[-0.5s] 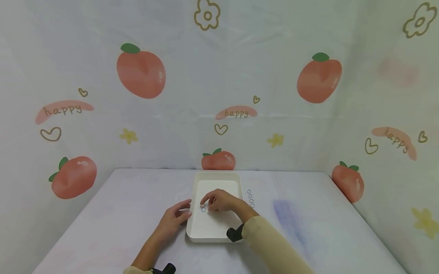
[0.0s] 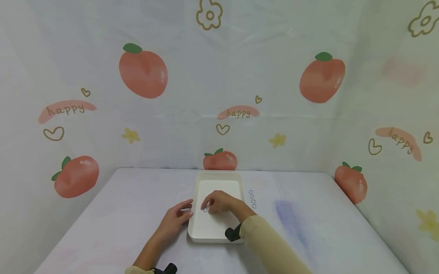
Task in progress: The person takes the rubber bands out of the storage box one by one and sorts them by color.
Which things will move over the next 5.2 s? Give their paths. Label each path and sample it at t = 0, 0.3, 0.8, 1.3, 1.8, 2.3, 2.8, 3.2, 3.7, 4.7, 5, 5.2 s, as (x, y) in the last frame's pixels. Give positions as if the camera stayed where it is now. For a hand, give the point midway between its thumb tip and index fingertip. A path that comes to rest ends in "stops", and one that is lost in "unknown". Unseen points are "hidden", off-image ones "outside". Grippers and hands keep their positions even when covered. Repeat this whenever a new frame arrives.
blue rubber band: (205, 210) (207, 210) (208, 210) (216, 202) (230, 198) (247, 200) (254, 208) stops
right hand: (203, 212) (205, 213) (206, 212) (213, 204) (227, 198) (245, 201) (253, 209) (254, 212) (254, 209) (239, 186) (230, 183) (224, 183)

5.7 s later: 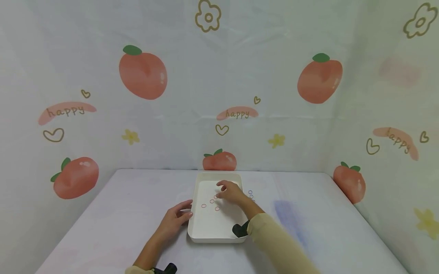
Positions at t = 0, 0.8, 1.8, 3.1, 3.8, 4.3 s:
red rubber band: (215, 197) (216, 197) (216, 198) (245, 187) (256, 191) (255, 193)
right hand: (214, 192) (214, 200) (215, 198) (244, 188) (255, 193) (255, 193)

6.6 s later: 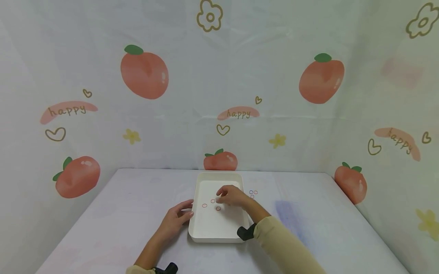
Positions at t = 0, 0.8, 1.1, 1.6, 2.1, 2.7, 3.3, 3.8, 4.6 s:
red rubber band: (218, 209) (218, 209) (218, 210) (217, 205) (221, 194) (238, 188) (252, 193) (257, 196) (257, 196)
right hand: (215, 200) (216, 211) (216, 212) (215, 205) (220, 194) (237, 189) (253, 195) (257, 198) (258, 196)

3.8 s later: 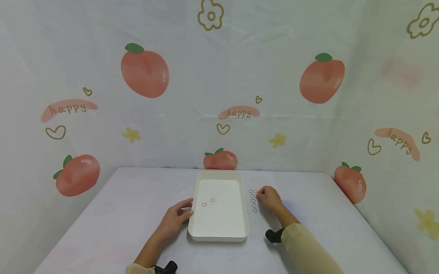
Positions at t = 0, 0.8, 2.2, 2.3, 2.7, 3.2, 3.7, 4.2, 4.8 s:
right hand: (257, 197) (257, 195) (232, 182) (229, 183) (221, 185) (213, 194) (209, 199) (210, 203) (212, 202)

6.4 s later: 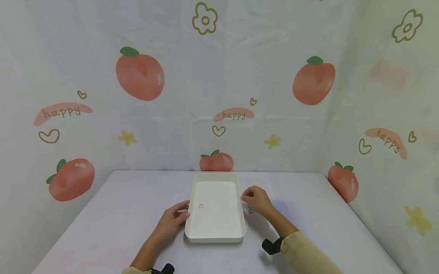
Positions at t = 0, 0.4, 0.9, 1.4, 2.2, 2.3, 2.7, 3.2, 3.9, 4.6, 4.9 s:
red rubber band: (241, 198) (249, 202) (255, 201) stops
right hand: (241, 199) (249, 204) (254, 206) (254, 203) (253, 198) (252, 196) (244, 189) (232, 186) (216, 192) (204, 201) (201, 206)

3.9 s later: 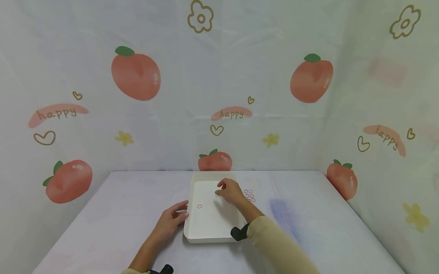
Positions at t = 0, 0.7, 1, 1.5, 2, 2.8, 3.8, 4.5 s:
red rubber band: (200, 206) (200, 206) (200, 206) (200, 207) (203, 210) (205, 208) (216, 197) (230, 194)
right hand: (215, 191) (203, 201) (199, 206) (199, 212) (201, 212) (203, 209) (214, 198) (229, 195)

